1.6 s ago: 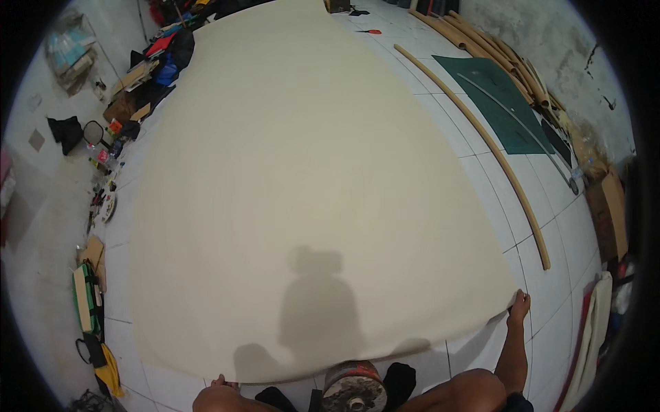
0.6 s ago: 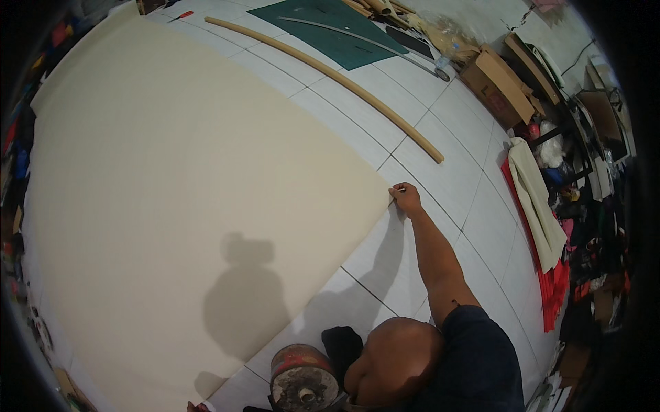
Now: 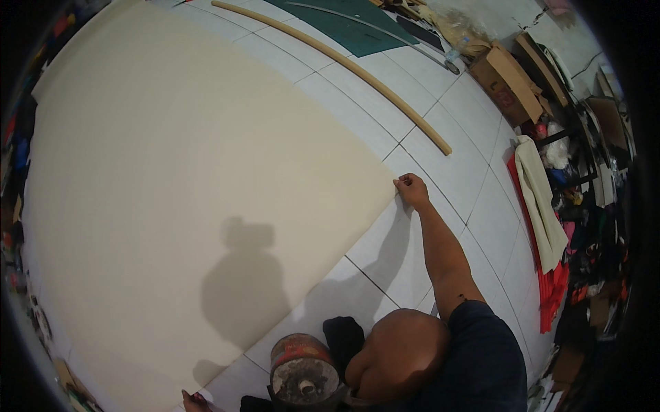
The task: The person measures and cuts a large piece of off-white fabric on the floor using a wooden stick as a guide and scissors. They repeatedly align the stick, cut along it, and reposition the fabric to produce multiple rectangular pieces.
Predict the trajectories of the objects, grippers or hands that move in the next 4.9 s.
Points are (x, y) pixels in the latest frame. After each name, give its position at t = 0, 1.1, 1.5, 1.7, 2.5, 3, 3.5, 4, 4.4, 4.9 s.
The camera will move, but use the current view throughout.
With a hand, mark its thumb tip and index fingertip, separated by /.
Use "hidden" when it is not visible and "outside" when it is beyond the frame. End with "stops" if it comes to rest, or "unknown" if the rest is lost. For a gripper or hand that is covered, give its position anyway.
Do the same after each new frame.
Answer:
large off-white fabric sheet: (155, 144) (171, 205) (165, 204) (161, 186) (45, 188) stops
round red tin can: (304, 371) (304, 371) (304, 371) (298, 365) (264, 297) stops
left hand: (181, 393)/(197, 392) (184, 392)/(191, 399) (186, 391)/(191, 399) (186, 388)/(186, 399) (195, 387)/(176, 384) outside outside unknown
right hand: (393, 180)/(398, 180) (398, 174)/(404, 172) (318, 292)/(310, 280) (320, 380)/(304, 384) (277, 317)/(280, 301) (359, 294)/(357, 267) (433, 269)/(439, 257) (126, 37)/(140, 48) unknown

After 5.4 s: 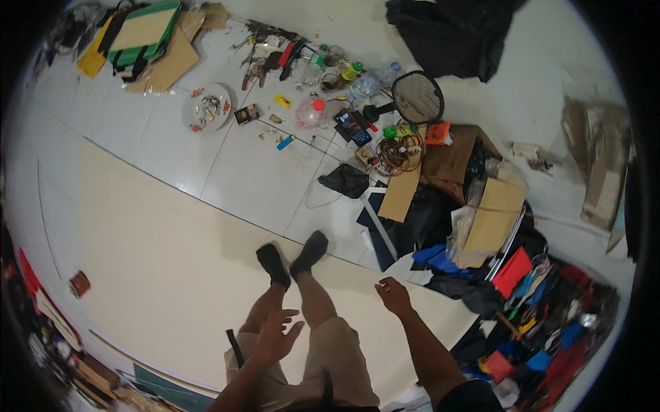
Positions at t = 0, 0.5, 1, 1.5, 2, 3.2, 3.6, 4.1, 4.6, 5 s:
left hand: (297, 323)/(292, 311) (334, 268)/(329, 264) (348, 261)/(346, 260) (344, 260)/(343, 259) (345, 260)/(344, 259) (344, 261)/(344, 261) (343, 261)/(343, 260) (341, 260)/(342, 260) (336, 260)/(335, 260) (284, 302)/(282, 297)
right hand: (376, 287)/(382, 284) (366, 155)/(364, 143) (352, 126)/(345, 112) (368, 132)/(366, 124) (378, 144)/(374, 135) (374, 144)/(365, 131) (371, 136)/(363, 121) (374, 142)/(365, 132) (374, 143)/(370, 127) (434, 285)/(436, 274)

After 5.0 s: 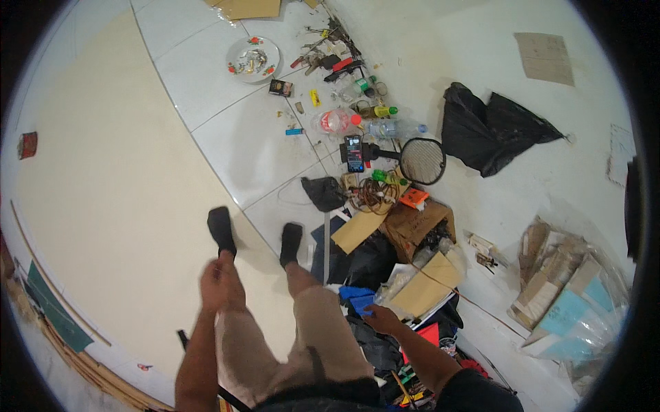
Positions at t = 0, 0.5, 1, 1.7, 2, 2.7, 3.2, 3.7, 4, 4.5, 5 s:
left hand: (224, 268)/(222, 263) (199, 390)/(202, 391) (247, 399)/(250, 394) (207, 411)/(211, 406) outside/(220, 411) (191, 411)/(195, 407) (144, 397)/(143, 392) (129, 403)/(126, 396) (136, 411)/(134, 406) (84, 381)/(81, 374) (79, 381)/(78, 374)
right hand: (362, 315)/(366, 307) (378, 295)/(380, 285) (330, 313)/(339, 301) (188, 303)/(197, 298) (58, 276)/(59, 270) (100, 375)/(97, 369) (102, 399)/(101, 397) outside outside outside outside/(146, 411)

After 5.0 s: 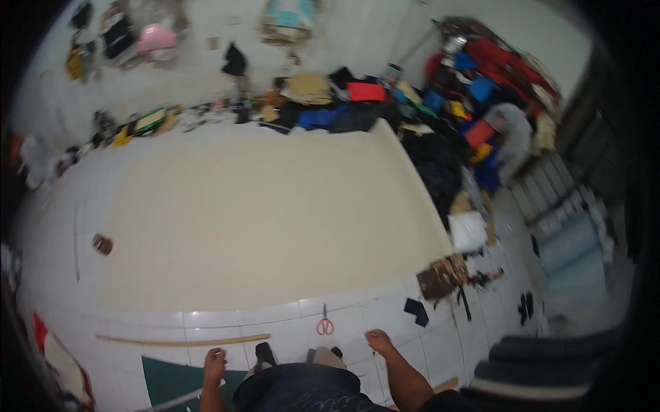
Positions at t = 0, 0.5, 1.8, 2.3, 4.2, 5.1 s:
large off-white fabric sheet: (273, 211) (273, 211) (289, 227) (289, 224) (292, 233) (285, 229)
left hand: (223, 351)/(221, 350) (248, 357)/(247, 355) (215, 306)/(218, 309) (214, 305)/(216, 306) (221, 307)/(222, 307) (233, 306)/(237, 308)
right hand: (365, 333)/(367, 333) (312, 359)/(311, 355) (351, 280)/(359, 287) (333, 267)/(338, 268) (339, 287)/(341, 292) (294, 303)/(292, 299)

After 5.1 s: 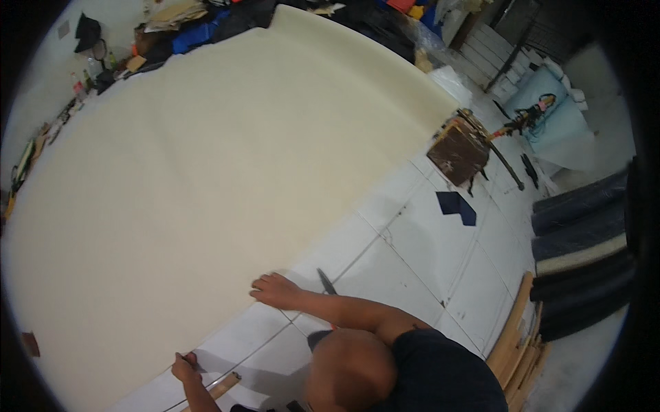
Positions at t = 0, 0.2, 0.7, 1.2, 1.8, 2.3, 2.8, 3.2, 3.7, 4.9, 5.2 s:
large off-white fabric sheet: (191, 175) (196, 173) (174, 181) (165, 210) (161, 184) stops
left hand: (174, 351)/(182, 352) (179, 350)/(184, 351) (181, 352)/(184, 353) (178, 351)/(184, 354) (201, 367)/(206, 371) outside outside (103, 32)/(99, 47) (191, 57)/(196, 69) (171, 54)/(171, 59) (163, 77)/(162, 82)
right hand: (262, 300)/(254, 294) (269, 298)/(259, 293) (274, 296)/(262, 293) (271, 295)/(261, 290) (299, 312)/(297, 307) (493, 351)/(490, 343) (447, 126)/(451, 141) (408, 52)/(416, 67) outside (155, 55)/(157, 57) (148, 80)/(150, 82)

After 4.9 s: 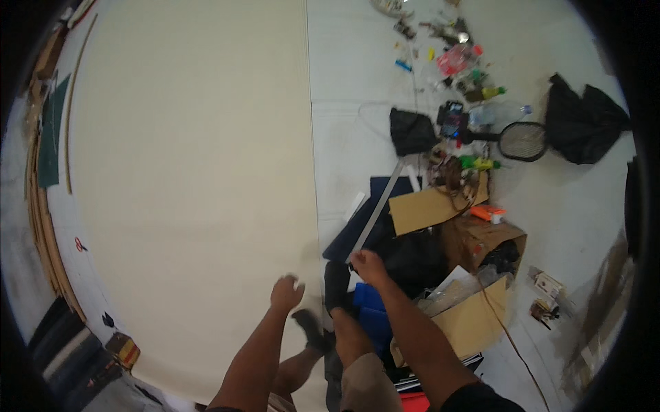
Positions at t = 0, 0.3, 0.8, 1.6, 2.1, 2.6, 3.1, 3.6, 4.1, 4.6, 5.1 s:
large off-white fabric sheet: (191, 175) (191, 175) (201, 197) (198, 196) (201, 197) (222, 144) stops
left hand: (303, 285)/(295, 279) (323, 242)/(310, 237) (308, 244)/(304, 245) (305, 245)/(301, 247) (307, 242)/(305, 244) (307, 253)/(300, 253) (265, 406)/(265, 407) (225, 408)/(225, 399) (99, 360)/(105, 358) (137, 353)/(144, 351) (73, 352)/(77, 352)
right hand: (352, 257)/(356, 257) (331, 218)/(334, 217) (312, 207)/(320, 204) (308, 205)/(313, 209) (314, 206)/(320, 210) (322, 219)/(328, 222) (389, 318)/(397, 314) (291, 288)/(315, 271) (137, 279)/(148, 283) (19, 214)/(22, 210) (37, 247)/(41, 243)

